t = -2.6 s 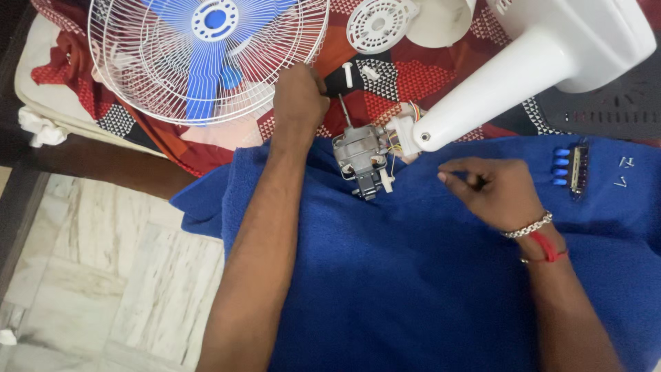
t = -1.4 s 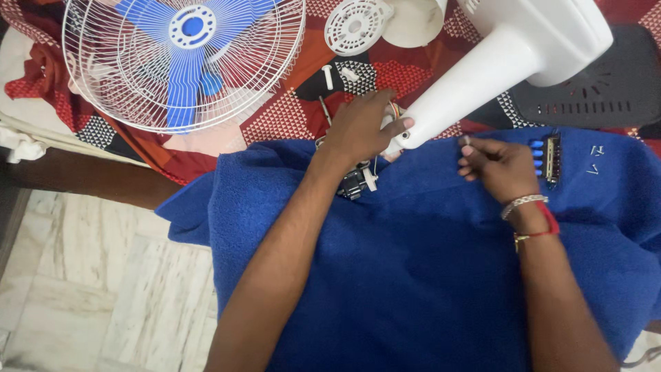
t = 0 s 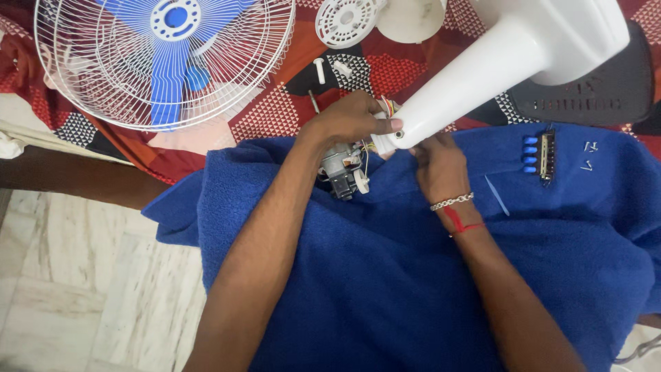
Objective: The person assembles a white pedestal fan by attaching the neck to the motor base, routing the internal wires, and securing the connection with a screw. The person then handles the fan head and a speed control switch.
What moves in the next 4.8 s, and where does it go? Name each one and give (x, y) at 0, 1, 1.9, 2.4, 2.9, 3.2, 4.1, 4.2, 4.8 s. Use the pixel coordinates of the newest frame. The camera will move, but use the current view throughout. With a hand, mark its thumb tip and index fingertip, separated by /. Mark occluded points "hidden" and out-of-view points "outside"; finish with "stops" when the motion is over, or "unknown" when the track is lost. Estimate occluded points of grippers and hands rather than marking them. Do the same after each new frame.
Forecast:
white fan stand with base: (506, 57) (523, 93) (524, 93) (523, 94) (524, 99) (525, 98) (516, 88) stops
left hand: (403, 126)/(397, 123) (406, 132)/(392, 130) (406, 147)/(387, 132) (405, 146)/(386, 136) (405, 145)/(388, 131) (405, 145)/(387, 132) (406, 142)/(382, 140) (406, 142)/(382, 140) (398, 139)/(403, 124)
right hand: (418, 149)/(416, 140) (409, 148)/(415, 131) (417, 152)/(420, 132) (421, 139)/(421, 129) (411, 144)/(414, 130) (407, 151)/(417, 131) (424, 165)/(418, 130) (426, 163)/(416, 132) (425, 141)/(412, 127)

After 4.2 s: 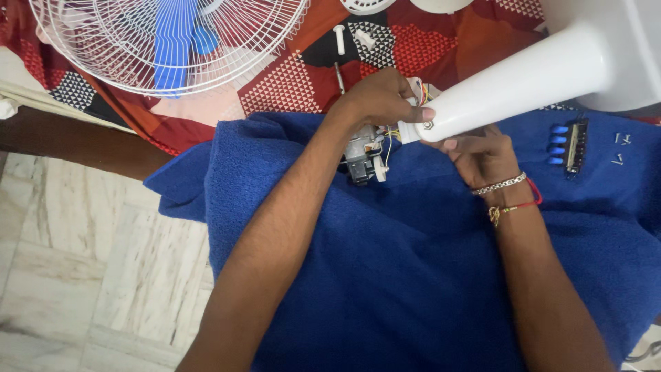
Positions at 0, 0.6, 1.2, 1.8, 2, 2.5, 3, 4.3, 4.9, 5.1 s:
grey metal fan motor: (362, 149) (363, 145) (361, 146) (363, 160) (363, 165) (341, 134) (340, 132) stops
left hand: (431, 120)/(404, 116) (424, 116)/(429, 99) (422, 122)/(415, 111) (423, 125)/(434, 98) (428, 115)/(417, 81) (425, 125)/(424, 121) (412, 129)/(430, 97) (424, 113)/(432, 105) (424, 118)/(419, 98) (420, 118)/(417, 104)
right hand: (453, 143)/(443, 109) (455, 119)/(439, 103) (444, 124)/(435, 107) (443, 125)/(435, 107) (443, 125)/(438, 105) (441, 125)/(434, 103) (441, 125)/(435, 101) stops

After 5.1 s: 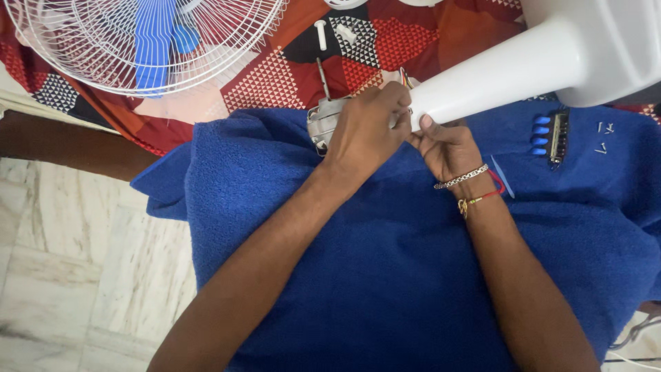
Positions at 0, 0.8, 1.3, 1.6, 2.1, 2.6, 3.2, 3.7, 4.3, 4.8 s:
white fan stand with base: (537, 60) (539, 61) (542, 56) (538, 54) (535, 56) (535, 57) (542, 57) (542, 51) (552, 26) (550, 11)
grey metal fan motor: (324, 124) (324, 122) (342, 141) (336, 135) (323, 120) (329, 120) (323, 118) (320, 121) (321, 116) (357, 144)
left hand: (404, 112)/(401, 98) (407, 109)/(406, 97) (418, 108)/(412, 101) (407, 116)/(435, 122) (403, 110)/(408, 89) (406, 104)/(408, 91) (399, 112)/(418, 91) (399, 134)/(395, 89) (387, 115)/(394, 87) (405, 104)/(407, 63)
right hand: (423, 117)/(416, 93) (424, 116)/(417, 92) (427, 115)/(422, 90) (424, 114)/(421, 86) (421, 114)/(414, 89) (423, 113)/(420, 85) (427, 112)/(421, 90) (431, 125)/(413, 98) (414, 122)/(414, 103) (428, 95)/(444, 94)

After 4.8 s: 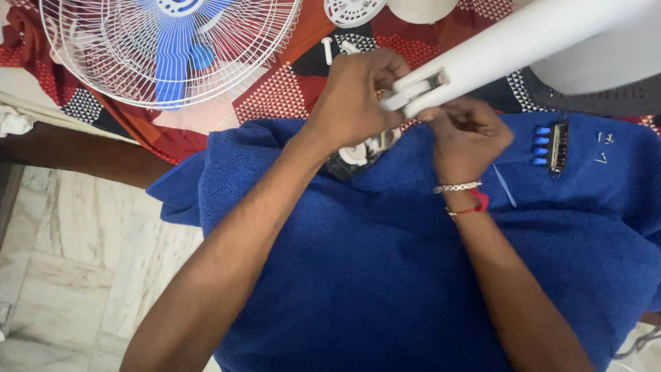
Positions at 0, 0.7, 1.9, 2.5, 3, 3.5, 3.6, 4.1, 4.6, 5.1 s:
white fan stand with base: (537, 31) (539, 36) (507, 30) (507, 32) (507, 33) (511, 39) (511, 40) (510, 45) (510, 42) (510, 33)
grey metal fan motor: (359, 153) (397, 191) (387, 188) stops
thin metal screwdriver shaft: (504, 186) (504, 186) (504, 186) (491, 170) (429, 115) (421, 124) (421, 125) (423, 123) (418, 120) (414, 118)
left hand: (404, 116)/(405, 79) (424, 136)/(425, 113) (402, 90)/(414, 111) (407, 90)/(414, 107) (409, 90)/(413, 106) (414, 93)/(414, 104) (414, 93)/(413, 103) (414, 96)/(413, 107) (414, 94)/(414, 106) (406, 98)/(407, 110)
right hand: (428, 108)/(443, 108) (434, 99)/(465, 121) (501, 180)/(517, 180) (507, 181)/(508, 183) (438, 137)/(440, 120) (430, 127)/(431, 120) (430, 126)/(431, 119) (441, 120)/(439, 117) (421, 119)/(425, 102) (423, 120)/(412, 94)

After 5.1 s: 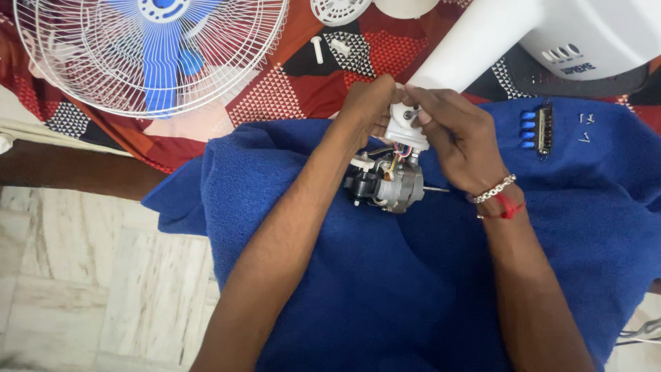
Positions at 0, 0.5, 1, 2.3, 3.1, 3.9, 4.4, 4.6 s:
white fan stand with base: (496, 24) (499, 23) (501, 21) (524, 28) (480, 6) (474, 17) (460, 15) (457, 19)
thin metal screwdriver shaft: (414, 112) (415, 115) (415, 117) hidden hidden (415, 121) (412, 118) (413, 126)
left hand: (399, 93)/(400, 105) (406, 89)/(409, 104) (405, 91)/(413, 102) (425, 85)/(421, 108) (429, 80)/(417, 112) (424, 82)/(416, 112) (421, 82)/(413, 114) (420, 81)/(411, 120)
right hand: (422, 114)/(410, 88) (427, 122)/(407, 105) (441, 119)/(418, 110) (428, 128)/(416, 107) (420, 126)/(407, 116) (419, 124)/(433, 126) (414, 117)/(429, 129) (419, 130)/(418, 114)

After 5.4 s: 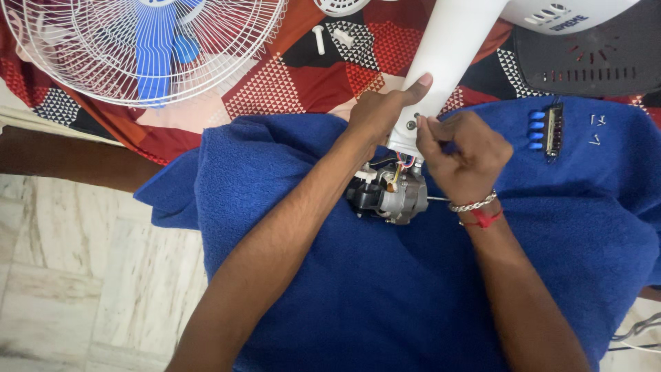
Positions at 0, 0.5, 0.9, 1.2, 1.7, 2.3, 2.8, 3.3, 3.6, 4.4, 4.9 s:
right hand: (419, 120)/(436, 131) (430, 125)/(428, 118) (422, 129)/(423, 112) (418, 137)/(414, 120) (426, 132)/(415, 133) (424, 122)/(434, 120) (439, 112)/(453, 117) (434, 117)/(449, 126) (433, 119)/(439, 107) (428, 123)/(430, 113) (432, 131)/(429, 120)

